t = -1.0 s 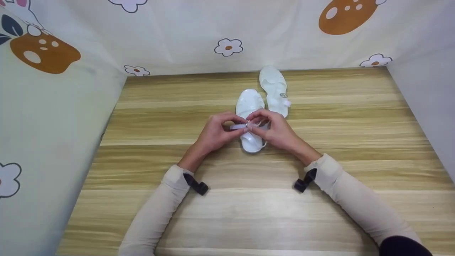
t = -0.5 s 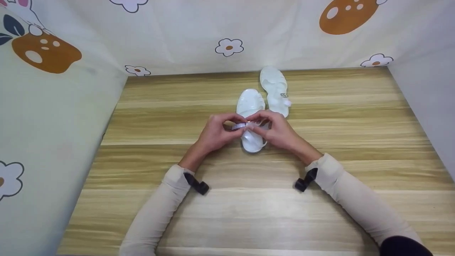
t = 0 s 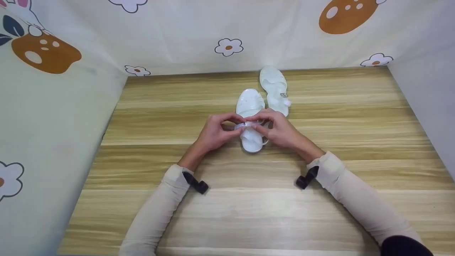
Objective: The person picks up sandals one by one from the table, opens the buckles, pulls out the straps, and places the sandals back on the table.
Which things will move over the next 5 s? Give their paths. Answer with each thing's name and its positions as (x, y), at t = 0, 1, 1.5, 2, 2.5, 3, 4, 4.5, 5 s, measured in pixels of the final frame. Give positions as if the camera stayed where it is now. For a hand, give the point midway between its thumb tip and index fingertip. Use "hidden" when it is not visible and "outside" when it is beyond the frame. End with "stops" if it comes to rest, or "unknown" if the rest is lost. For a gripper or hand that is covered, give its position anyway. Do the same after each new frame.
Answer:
white sandal: (251, 120) (251, 120) (251, 120) (251, 120) (252, 120) (251, 120) (252, 120) (248, 113) (246, 101)
left hand: (242, 127) (242, 127) (242, 127) (242, 127) (240, 126) (238, 124) (233, 124) (236, 120) (233, 113)
right hand: (246, 126) (246, 127) (247, 127) (247, 125) (248, 121) (260, 107) (258, 123) (251, 116) (248, 106)

